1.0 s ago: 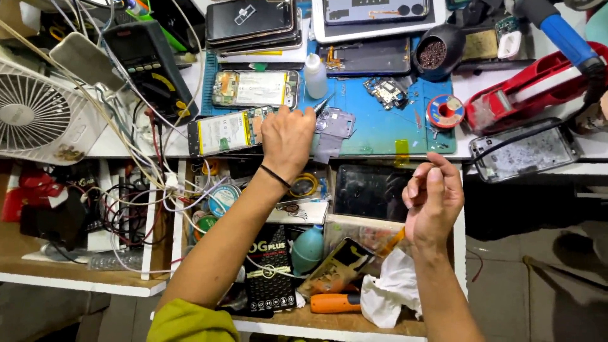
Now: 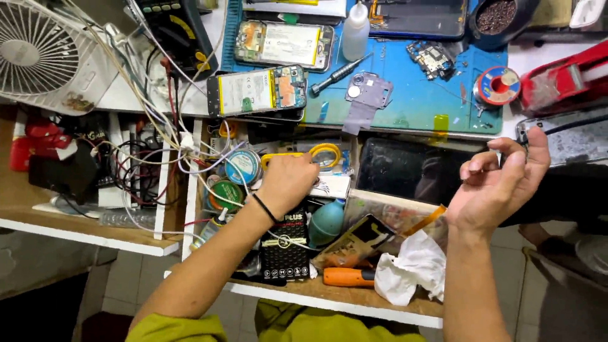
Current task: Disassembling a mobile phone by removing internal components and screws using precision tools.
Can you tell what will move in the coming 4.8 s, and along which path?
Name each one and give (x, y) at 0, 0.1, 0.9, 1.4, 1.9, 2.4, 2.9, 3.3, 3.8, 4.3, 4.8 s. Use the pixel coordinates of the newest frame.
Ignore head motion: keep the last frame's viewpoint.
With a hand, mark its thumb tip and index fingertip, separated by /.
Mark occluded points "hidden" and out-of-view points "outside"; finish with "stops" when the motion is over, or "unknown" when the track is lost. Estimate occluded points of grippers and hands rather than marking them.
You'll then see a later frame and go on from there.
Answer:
curved metal tweezers: hidden (323, 160) (391, 87) (390, 82) (393, 86) (394, 89) (393, 87) (393, 86) (392, 86) stops
left hand: (305, 172)/(301, 182) (304, 172)/(301, 180) (384, 103)/(382, 90) (377, 94)/(379, 89) (379, 94)/(382, 91) (379, 97)/(382, 94) stops
right hand: (517, 153)/(533, 130) (516, 153)/(529, 131) (441, 121)/(439, 103) (427, 129)/(428, 109) stops

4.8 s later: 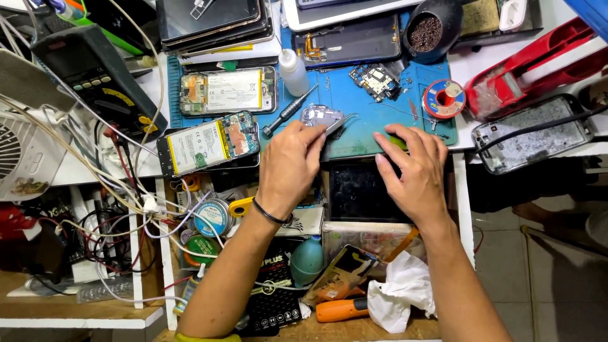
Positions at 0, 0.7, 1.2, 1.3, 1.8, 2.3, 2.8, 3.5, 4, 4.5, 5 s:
right hand: (378, 157)/(376, 137) (378, 157)/(376, 137) (377, 156)/(376, 136) (378, 157)/(376, 137) (378, 157)/(376, 137) (377, 157)/(376, 137) (378, 157)/(376, 137) (381, 156)/(379, 131) (404, 151)/(419, 108) stops

